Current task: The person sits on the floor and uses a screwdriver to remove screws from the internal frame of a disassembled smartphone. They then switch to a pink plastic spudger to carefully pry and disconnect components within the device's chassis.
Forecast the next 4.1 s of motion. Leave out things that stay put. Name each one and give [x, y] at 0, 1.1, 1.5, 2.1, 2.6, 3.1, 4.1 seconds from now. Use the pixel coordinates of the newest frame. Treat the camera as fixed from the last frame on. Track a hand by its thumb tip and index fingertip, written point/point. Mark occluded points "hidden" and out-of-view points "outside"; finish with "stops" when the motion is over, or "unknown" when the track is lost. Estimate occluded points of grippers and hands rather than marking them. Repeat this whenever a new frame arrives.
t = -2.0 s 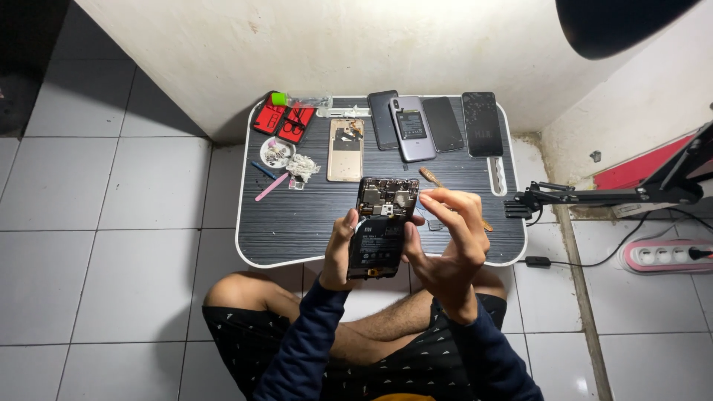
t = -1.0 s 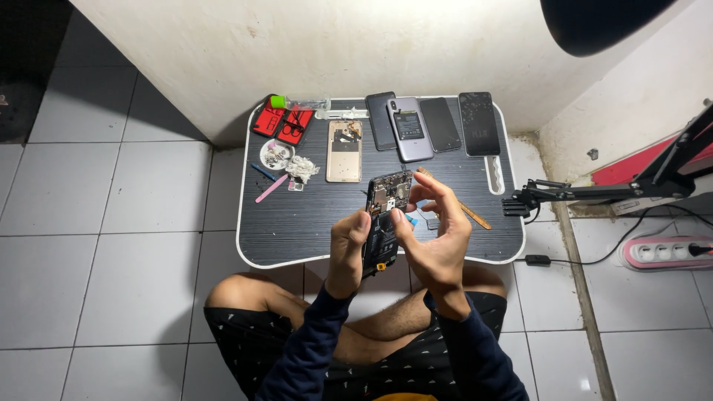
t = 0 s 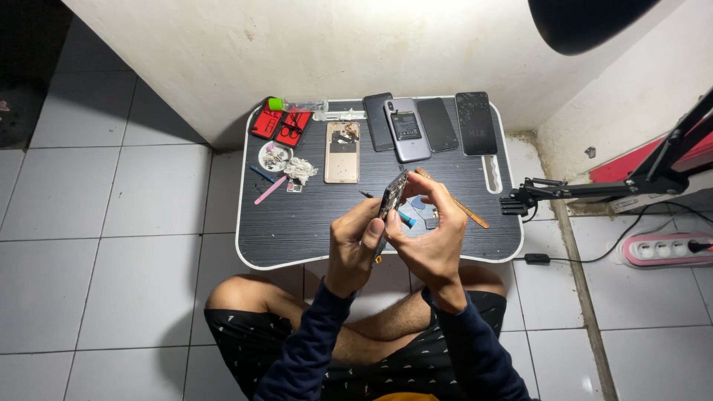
opened black smartphone with exposed battery: [388, 215] [376, 225] [376, 225] [377, 230] [374, 227] [378, 227] [384, 231]
left hand: [377, 219]/[402, 207] [345, 226]/[359, 229] [341, 231]/[353, 219] [349, 231]/[360, 219] [350, 227]/[361, 218] [352, 226]/[363, 220] [367, 218]/[390, 247]
right hand: [389, 211]/[407, 171] [385, 221]/[405, 191] [382, 221]/[398, 190] [384, 227]/[396, 186] [390, 229]/[423, 188] [385, 230]/[392, 210] [375, 238]/[388, 235]

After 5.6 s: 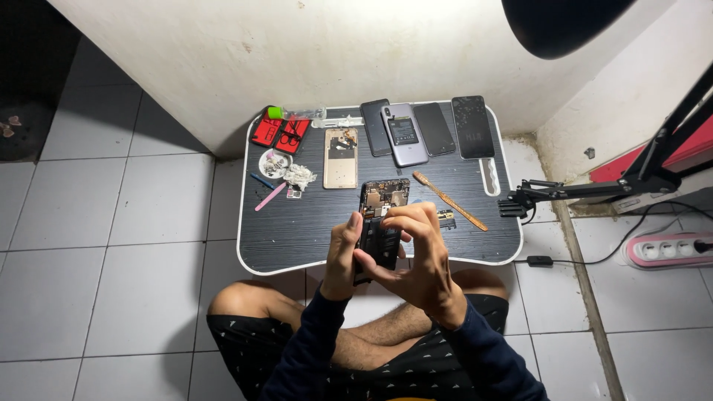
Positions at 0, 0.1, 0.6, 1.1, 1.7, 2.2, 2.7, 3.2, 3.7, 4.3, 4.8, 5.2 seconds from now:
opened black smartphone with exposed battery: [379, 229] [379, 230] [378, 233] [376, 226] [371, 199] [369, 193] [371, 194] [371, 194] [365, 200] [369, 205] [370, 208] [360, 208]
left hand: [366, 213]/[392, 240] [363, 215]/[382, 234] [370, 208]/[403, 229] [372, 211]/[396, 230] [366, 201]/[387, 190] [370, 204]/[378, 175] [374, 208]/[376, 178] [373, 208]/[375, 178] [358, 199]/[376, 193] [362, 195]/[376, 213] [367, 198]/[384, 220] [343, 200]/[358, 225]
right hand: [360, 250]/[386, 224] [360, 251]/[388, 223] [358, 250]/[388, 220] [359, 242]/[387, 211] [377, 196]/[383, 177] [381, 187]/[387, 175] [384, 190]/[388, 166] [387, 192]/[386, 167] [368, 183]/[375, 165] [371, 184]/[377, 170] [370, 182]/[381, 172] [367, 202]/[363, 185]

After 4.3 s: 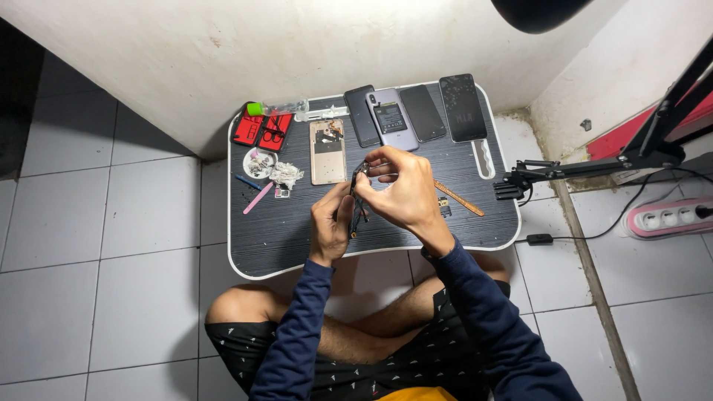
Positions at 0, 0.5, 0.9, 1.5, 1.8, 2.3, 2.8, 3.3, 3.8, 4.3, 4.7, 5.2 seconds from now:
opened black smartphone with exposed battery: [358, 202] [359, 205] [349, 205] [348, 207] [350, 210] [351, 218] [353, 218] [355, 221] [357, 218] [358, 216] [358, 212] [352, 218]
left hand: [350, 192]/[366, 208] [355, 195]/[375, 216] [330, 198]/[349, 223] [324, 202]/[347, 214] [328, 208]/[343, 203] [341, 203]/[372, 208] [340, 213]/[345, 223] [349, 206]/[367, 230] [352, 206]/[373, 227] [358, 202]/[369, 230] [352, 197]/[373, 221] [347, 204]/[375, 215]
right hand: [358, 179]/[364, 163] [357, 177]/[368, 165] [354, 200]/[349, 183] [355, 214]/[335, 206] [358, 221]/[336, 207] [379, 199]/[375, 186] [369, 222]/[363, 214] [356, 198]/[351, 171] [353, 199]/[349, 177] [352, 192]/[352, 174] [354, 185]/[359, 174] [350, 185]/[356, 181]

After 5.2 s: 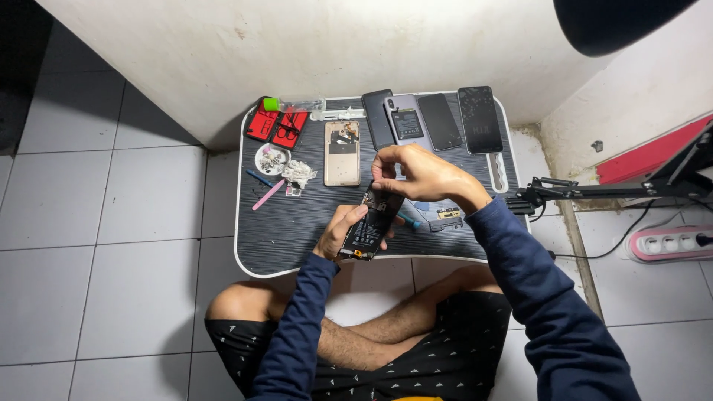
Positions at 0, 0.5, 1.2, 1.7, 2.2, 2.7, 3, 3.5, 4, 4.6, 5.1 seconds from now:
opened black smartphone with exposed battery: [371, 222] [369, 228] [358, 219] [353, 209] [350, 204] [361, 201] [359, 201] [343, 206] [347, 205] stops
pink tweezer-like pry tool: [269, 195] [269, 195] [269, 195] [269, 195] [265, 188] [302, 185] [328, 182] [382, 178] [412, 177] stops
left hand: [368, 207]/[393, 220] [368, 206]/[390, 228] [347, 200]/[376, 210] [332, 191]/[377, 202] [336, 190]/[372, 200] [345, 187]/[382, 201] [342, 185]/[382, 200] [328, 188]/[364, 189] [333, 186]/[368, 190] stops
right hand: [372, 188]/[378, 184] [373, 204]/[381, 190] [371, 200]/[377, 184] [253, 224]/[239, 215] [248, 216]/[244, 210] [253, 213]/[244, 197] [249, 203]/[245, 194] [369, 179]/[372, 173] [409, 174]/[406, 170] [410, 177]/[409, 173] [411, 180]/[409, 177]

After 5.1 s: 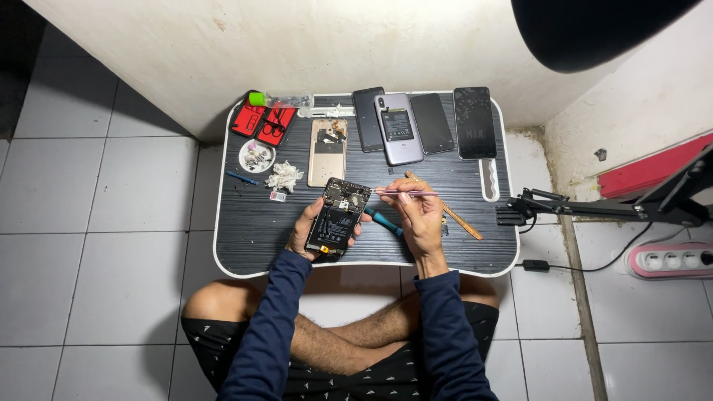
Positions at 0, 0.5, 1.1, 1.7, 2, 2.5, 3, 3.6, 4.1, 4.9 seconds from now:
pink tweezer-like pry tool: [407, 193] [406, 194] [404, 190] [404, 189] [405, 190] [407, 195] [409, 198] [411, 199] [410, 201] [369, 185]
blue-handled screwdriver: [382, 219] [382, 219] [382, 219] [371, 233] [359, 246] [355, 253] stops
right hand: [402, 192]/[401, 189] [402, 192]/[400, 189] [391, 189]/[387, 186] [393, 188]/[389, 184] [393, 188]/[389, 185] [392, 193]/[390, 190] [393, 197]/[391, 194] [394, 198]/[392, 197] [390, 199]/[389, 198] [350, 195]/[348, 191]

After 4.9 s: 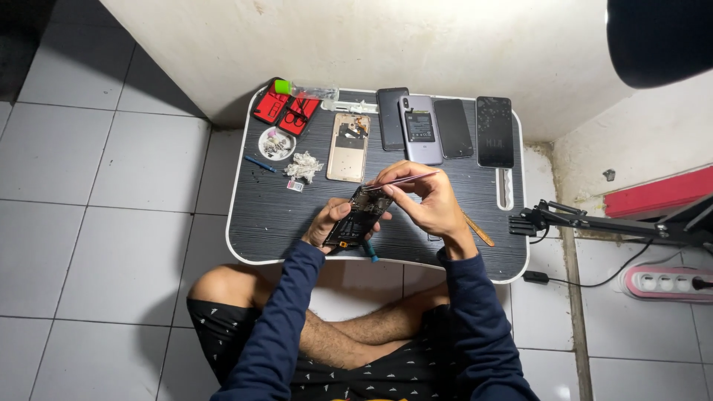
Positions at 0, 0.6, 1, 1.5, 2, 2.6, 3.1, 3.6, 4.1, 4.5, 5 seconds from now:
opened black smartphone with exposed battery: [358, 217] [358, 217] [359, 216] [360, 216] [361, 218] [360, 218] [362, 219] [363, 217] [361, 213] [349, 206] [344, 209]
pink tweezer-like pry tool: [402, 180] [395, 160] [391, 149] [394, 149] [399, 162] [395, 154] [396, 150] [400, 154] [409, 155] [425, 220] [403, 225]
left hand: [351, 204]/[381, 205] [352, 202]/[379, 205] [353, 199]/[380, 205] [354, 199]/[383, 205] [354, 203]/[379, 206] [354, 201]/[382, 205] [356, 200]/[384, 207] [356, 200]/[384, 205] [349, 192]/[382, 198] [331, 183]/[370, 193] [325, 188]/[359, 189]
right hand: [382, 189]/[380, 185] [376, 179]/[372, 179] [368, 171]/[367, 172] [373, 170]/[372, 169] [379, 179]/[375, 179] [375, 172]/[372, 171] [376, 171]/[374, 169] [378, 170]/[376, 169] [388, 160]/[384, 158] [404, 215]/[402, 212] [389, 220]/[389, 216]

